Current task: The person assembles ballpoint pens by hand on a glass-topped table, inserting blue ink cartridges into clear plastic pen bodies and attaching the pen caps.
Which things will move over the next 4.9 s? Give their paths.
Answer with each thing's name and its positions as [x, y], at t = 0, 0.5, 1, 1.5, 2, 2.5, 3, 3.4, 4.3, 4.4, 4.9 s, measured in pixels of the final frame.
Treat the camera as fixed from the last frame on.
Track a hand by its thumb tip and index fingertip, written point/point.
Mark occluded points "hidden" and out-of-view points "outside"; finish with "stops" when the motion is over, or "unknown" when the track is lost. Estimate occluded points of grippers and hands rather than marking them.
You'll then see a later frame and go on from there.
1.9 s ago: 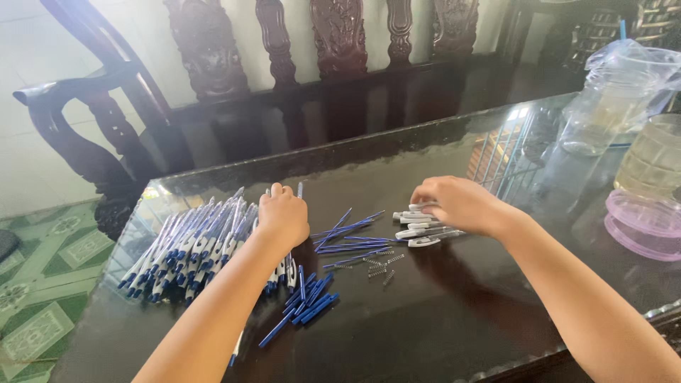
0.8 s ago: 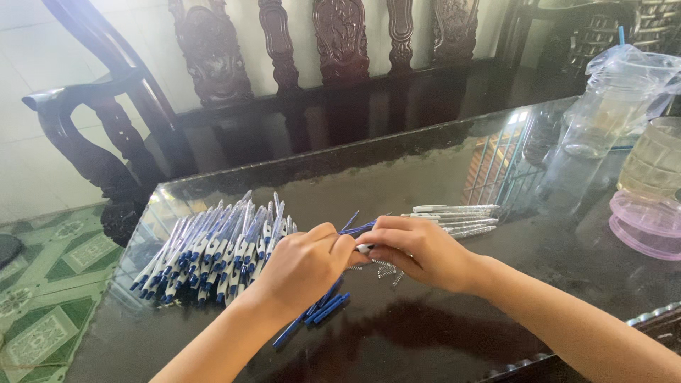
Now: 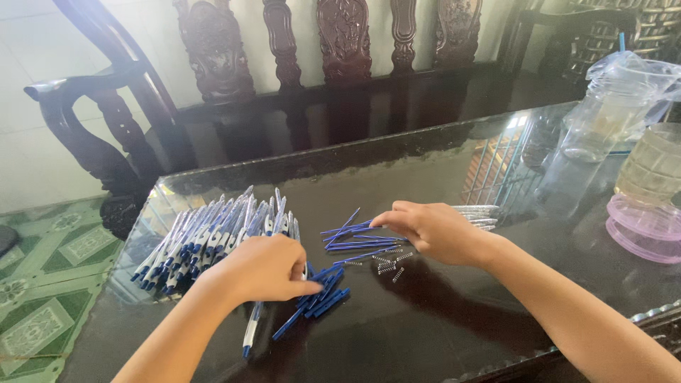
clear ballpoint pen with white clip: [410, 229] [453, 217] [428, 238] [435, 207] [444, 206] [454, 205] [454, 205] hidden hidden hidden hidden
clear ballpoint pen with white clip: hidden hidden hidden [297, 229] [305, 223] [360, 237] [371, 251] [414, 227] [431, 224] [419, 237] [427, 214]
left hand: [315, 291]/[289, 285] [327, 234]/[330, 236] [296, 246]/[292, 236] [311, 271]/[294, 260] [301, 240]/[291, 244] [345, 248]/[353, 240] [354, 257]/[339, 262] [311, 256]/[290, 274] [327, 229]/[327, 223] [332, 231]/[325, 219] [300, 255]/[289, 250]
right hand: [389, 224]/[380, 229] [415, 224]/[404, 224] [425, 247]/[419, 242] [425, 212]/[420, 209] [409, 209]/[401, 199] [377, 244]/[356, 227] [370, 257]/[357, 249] [400, 228]/[382, 224] [419, 229]/[402, 232] [417, 246]/[406, 245] [424, 228]/[419, 217]

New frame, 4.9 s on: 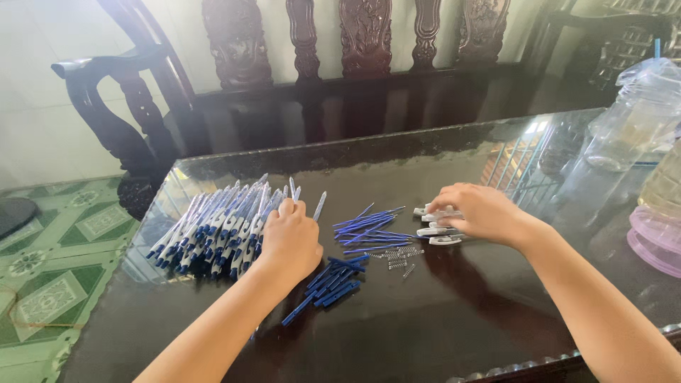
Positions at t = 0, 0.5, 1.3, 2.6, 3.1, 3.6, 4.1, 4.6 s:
clear ballpoint pen with white clip: [316, 216] [324, 212] [385, 242] [383, 249] [428, 229] [431, 233] [446, 238] [443, 220]
left hand: [313, 246]/[302, 240] [315, 216]/[311, 212] [362, 243]/[352, 249] [367, 255]/[351, 262] [322, 271]/[309, 270] [360, 233]/[350, 242] [336, 231]/[330, 231] [322, 261]/[305, 255]
right hand: [441, 227]/[436, 216] [413, 220]/[404, 196] [390, 249]/[386, 241] [390, 254]/[369, 250] [409, 228]/[385, 226] [405, 241]/[385, 233] [436, 246]/[422, 247] [439, 224]/[431, 224]

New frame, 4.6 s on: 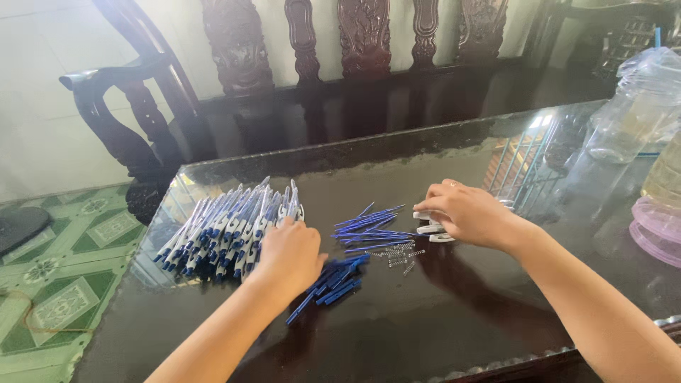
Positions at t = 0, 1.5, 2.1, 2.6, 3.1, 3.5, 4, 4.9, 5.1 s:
clear ballpoint pen with white clip: hidden [395, 278] [399, 233] [387, 251] [416, 217] [432, 213] [448, 210] [450, 210] hidden
clear ballpoint pen with white clip: hidden hidden [341, 210] [341, 210] [341, 210] [341, 210] [341, 210] [343, 216] [369, 196]
left hand: [323, 259]/[306, 253] [374, 218]/[372, 223] [373, 236]/[363, 237] [371, 258]/[360, 256] [331, 256]/[320, 267] [330, 283]/[312, 280] [345, 227]/[337, 230] [322, 241]/[311, 232] [325, 214]/[322, 210]
right hand: [436, 220]/[428, 220] [369, 298]/[363, 283] [401, 232]/[400, 235] [388, 254]/[384, 246] [413, 230]/[394, 220] [419, 215]/[399, 214] [434, 211]/[417, 210] [423, 219]/[420, 206] [407, 221]/[397, 186]

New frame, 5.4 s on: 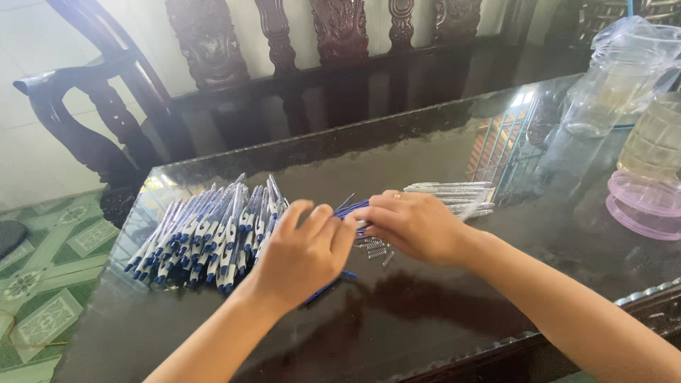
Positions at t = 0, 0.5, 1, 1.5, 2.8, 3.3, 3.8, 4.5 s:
clear ballpoint pen with white clip: [362, 221] [360, 223] [340, 236] [383, 213] [402, 225] [410, 200] hidden hidden
clear ballpoint pen with white clip: hidden hidden hidden hidden hidden hidden [282, 217] [311, 210]
left hand: [349, 226]/[346, 221] [333, 227]/[327, 237] [335, 245]/[320, 258] [293, 246]/[294, 265] [284, 247]/[272, 239] [284, 256]/[271, 255] [281, 248]/[275, 250] [295, 220]/[295, 217]
right hand: [365, 234]/[363, 224] [365, 228]/[374, 225] [358, 239]/[355, 235] [392, 210]/[367, 209] [413, 232]/[404, 231] [410, 205]/[407, 197] [401, 200]/[399, 185] [343, 228]/[321, 186]

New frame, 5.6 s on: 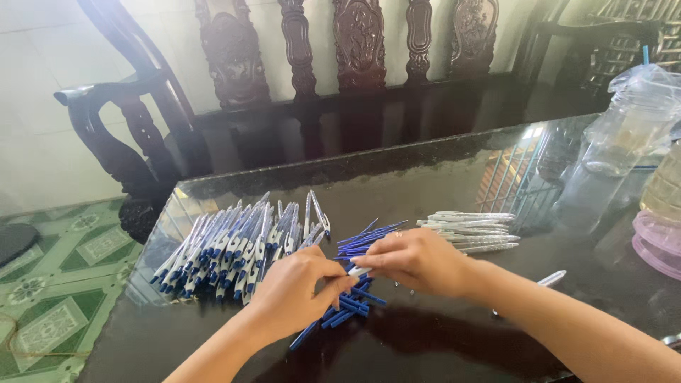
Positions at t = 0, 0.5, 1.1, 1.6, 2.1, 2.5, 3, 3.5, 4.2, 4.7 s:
clear ballpoint pen with white clip: [367, 269] [388, 247] [413, 231] [426, 242] [441, 251] [451, 238] [445, 214] hidden hidden hidden
clear pen barrel with white clip: [530, 293] [530, 293] [530, 293] [530, 293] [530, 293] [530, 293] [530, 293] [530, 293] [530, 293] [514, 286]
left hand: [352, 282]/[337, 304] [340, 269]/[335, 285] [345, 293]/[326, 258] [348, 247]/[344, 250] [342, 234]/[339, 238] [348, 253]/[354, 247] [401, 292]/[407, 262] outside/[501, 341] [404, 244]/[399, 217] [334, 227]/[324, 216]
right hand: [374, 274]/[356, 263] [404, 254]/[355, 256] [399, 240]/[373, 232] [417, 251]/[399, 249] [443, 264]/[425, 261] [453, 249]/[436, 245] [438, 220]/[438, 213] [424, 206]/[419, 188] [450, 225]/[453, 219] [496, 312]/[489, 290]

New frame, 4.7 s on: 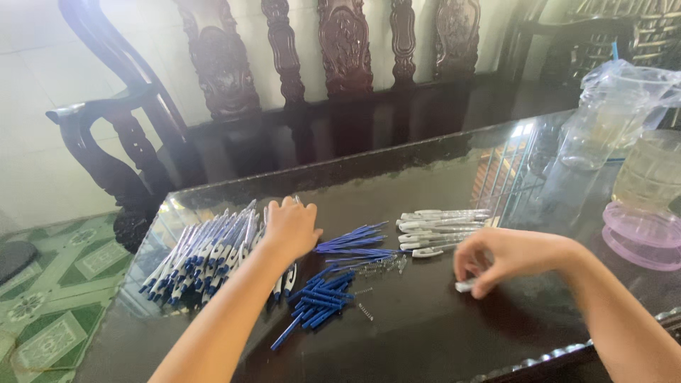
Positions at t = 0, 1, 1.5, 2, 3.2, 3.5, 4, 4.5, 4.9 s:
clear pen barrel with white clip: [484, 277] hidden hidden [442, 207] [442, 207] [442, 207] [442, 207] [442, 207] hidden
clear ballpoint pen with white clip: [299, 207] [350, 227] hidden hidden [373, 223] [398, 218] [400, 218] [405, 218] [403, 245]
left hand: [319, 230]/[308, 219] [341, 229]/[341, 222] unknown
right hand: [469, 303]/[463, 282] [364, 255]/[358, 192] unknown

